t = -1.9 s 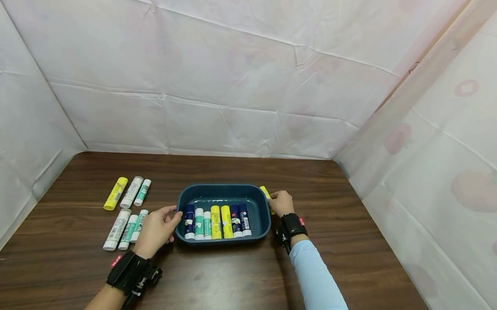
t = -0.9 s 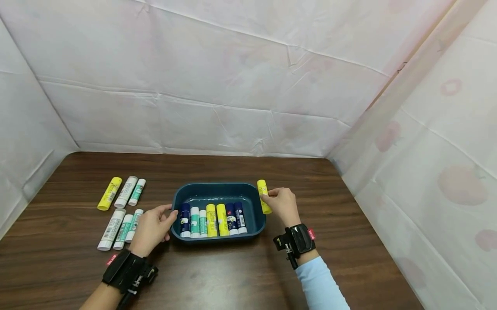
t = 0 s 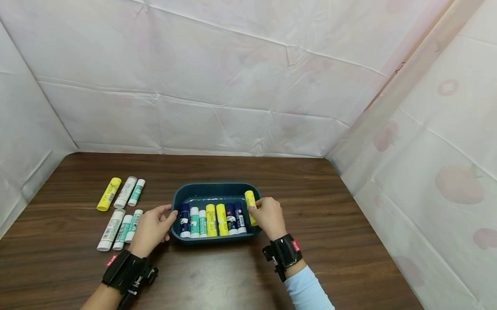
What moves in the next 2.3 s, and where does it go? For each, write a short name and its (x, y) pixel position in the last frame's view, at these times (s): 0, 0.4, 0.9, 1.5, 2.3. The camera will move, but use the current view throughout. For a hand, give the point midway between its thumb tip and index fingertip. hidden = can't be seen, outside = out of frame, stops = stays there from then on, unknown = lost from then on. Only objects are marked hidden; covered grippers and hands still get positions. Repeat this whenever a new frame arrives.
right hand: (249, 208) (245, 218) (243, 219) (242, 221) unknown

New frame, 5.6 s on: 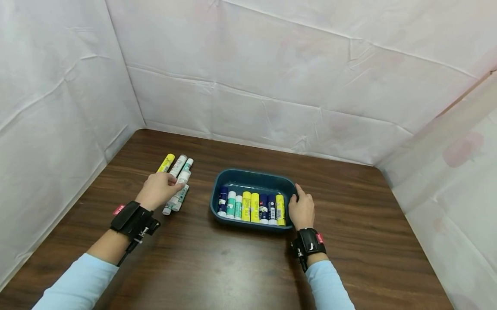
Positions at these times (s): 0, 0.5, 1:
white glue stick: (178, 188) (201, 184) hidden
left hand: (177, 184) (199, 182) unknown

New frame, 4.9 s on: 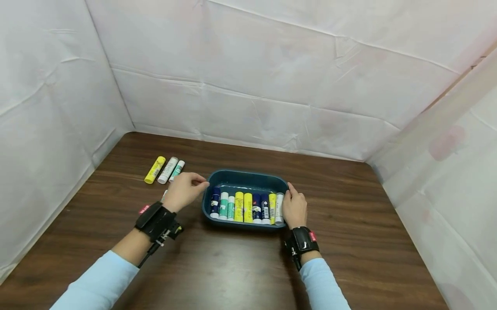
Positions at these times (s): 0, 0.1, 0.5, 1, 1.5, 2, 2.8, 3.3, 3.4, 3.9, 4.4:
green and white glue stick: (163, 204) (163, 204) (163, 204) (163, 204) (164, 204) (162, 202) (156, 200) (154, 198) (154, 198) (159, 194) (170, 190)
left hand: (204, 184) (193, 184) (158, 191) (156, 200) (160, 203) (159, 201) (153, 198) (151, 197) (150, 196) (155, 191) (168, 186)

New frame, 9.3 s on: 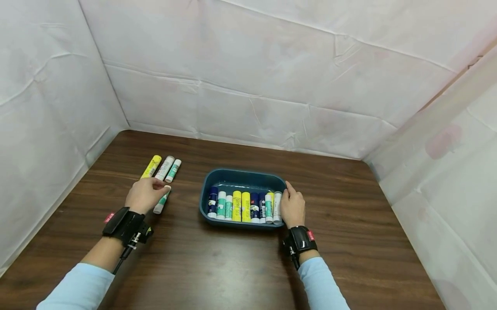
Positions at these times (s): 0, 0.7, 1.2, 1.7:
green and white glue stick: (162, 201) (163, 199) (172, 194) hidden
left hand: (163, 187) (159, 199) (169, 194) unknown

